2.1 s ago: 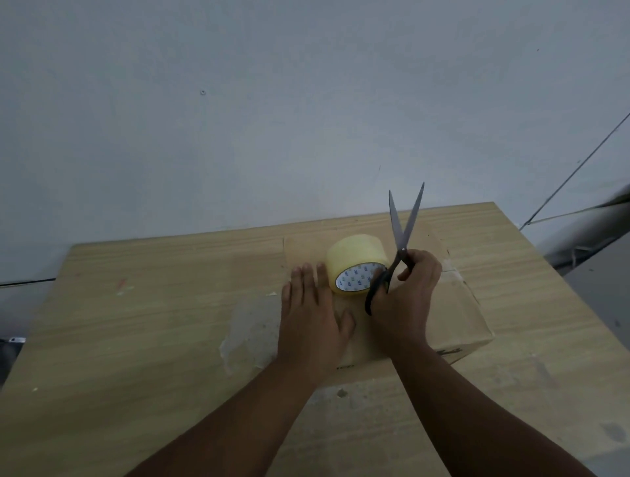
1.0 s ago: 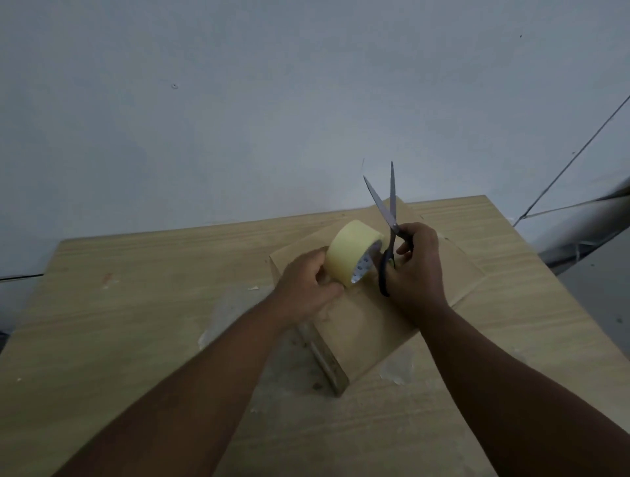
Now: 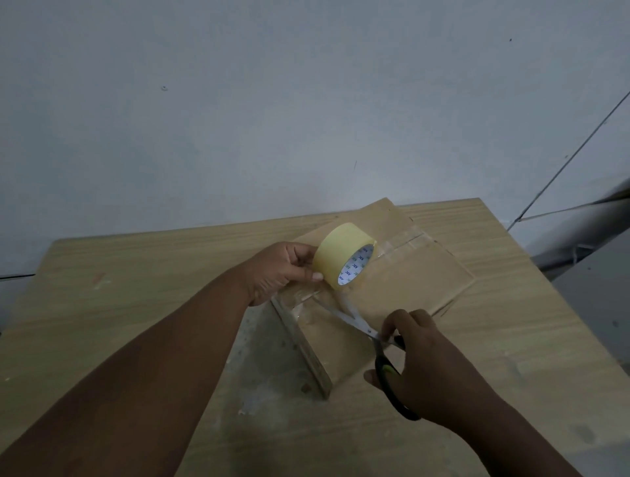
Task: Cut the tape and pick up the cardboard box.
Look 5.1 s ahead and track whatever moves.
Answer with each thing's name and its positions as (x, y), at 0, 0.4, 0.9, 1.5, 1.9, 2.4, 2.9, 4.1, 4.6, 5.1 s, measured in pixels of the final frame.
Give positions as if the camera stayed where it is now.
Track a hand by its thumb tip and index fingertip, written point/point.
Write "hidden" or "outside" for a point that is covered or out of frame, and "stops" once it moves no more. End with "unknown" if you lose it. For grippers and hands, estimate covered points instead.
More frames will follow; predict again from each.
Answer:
brown cardboard box: (366, 290) (366, 290) (366, 290) (366, 290) (366, 290) (366, 290) (366, 290) (377, 280) (370, 270) (363, 274)
roll of yellowish packing tape: (345, 255) (343, 255) (343, 255) (345, 245) (390, 238) (514, 342) (485, 356) (493, 352) stops
black-handled scissors: (378, 339) (366, 323) (358, 320) (388, 328) (477, 351) (570, 392) (536, 385) (531, 351) stops
left hand: (319, 280)/(333, 263) (318, 279)/(333, 263) (318, 278)/(331, 261) (325, 264)/(334, 256) (404, 255)/(390, 228) (516, 368)/(505, 342) (485, 389)/(487, 351) (378, 304)/(326, 272) (307, 281)/(291, 239) (306, 272)/(294, 246)
right hand: (364, 375)/(384, 338) (355, 346)/(369, 320) (355, 339)/(360, 321) (381, 346)/(396, 336) (445, 347)/(471, 340) (544, 392)/(557, 386) (515, 394)/(521, 386) (382, 289)/(380, 257) (327, 282)/(322, 249) (334, 284)/(342, 247)

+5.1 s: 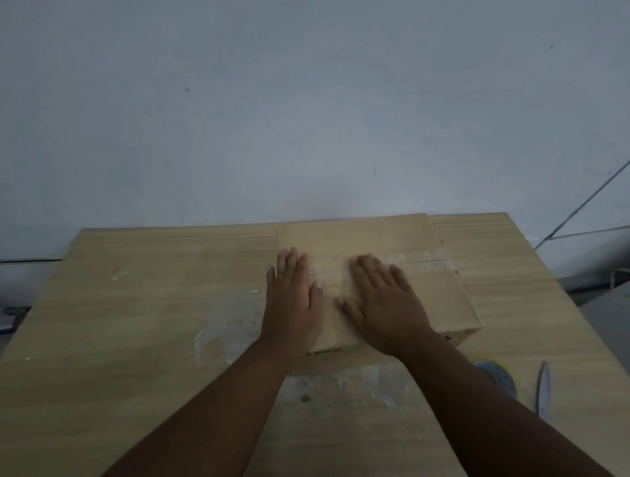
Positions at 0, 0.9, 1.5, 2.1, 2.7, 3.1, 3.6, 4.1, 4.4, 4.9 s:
brown cardboard box: (372, 288) (377, 286) (325, 319) outside outside hidden hidden hidden hidden hidden
left hand: (314, 281)/(304, 253) (326, 270)/(310, 280) (266, 323)/(258, 330) outside unknown
right hand: (340, 296)/(353, 257) (418, 258)/(422, 260) (357, 260)/(360, 261) (139, 396)/(163, 360) outside unknown

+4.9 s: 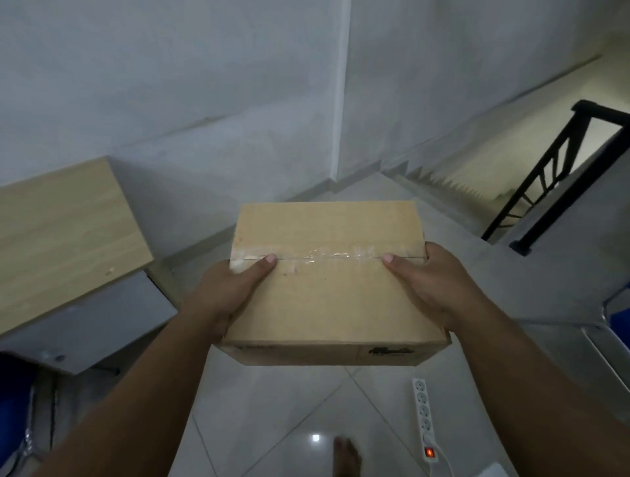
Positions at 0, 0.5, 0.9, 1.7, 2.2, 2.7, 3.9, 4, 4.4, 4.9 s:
brown cardboard box: (330, 280) (302, 201) (257, 152) (232, 123) (216, 150) (223, 203) (230, 241) (230, 241) stops
left hand: (274, 254)/(269, 264) (255, 183)/(249, 196) (217, 139)/(216, 150) (197, 119)/(199, 127) (186, 149)/(187, 158) (201, 206)/(201, 213) (230, 250)/(200, 247) (237, 261)/(209, 248) (231, 259)/(207, 247) (227, 255)/(209, 253)
right hand: (384, 252)/(390, 250) (341, 170)/(346, 172) (289, 128)/(294, 129) (250, 103)/(256, 105) (231, 133)/(236, 134) (234, 190)/(237, 187) (241, 247)/(243, 229) (245, 250)/(244, 230) (241, 248)/(239, 228) (238, 246)/(237, 231)

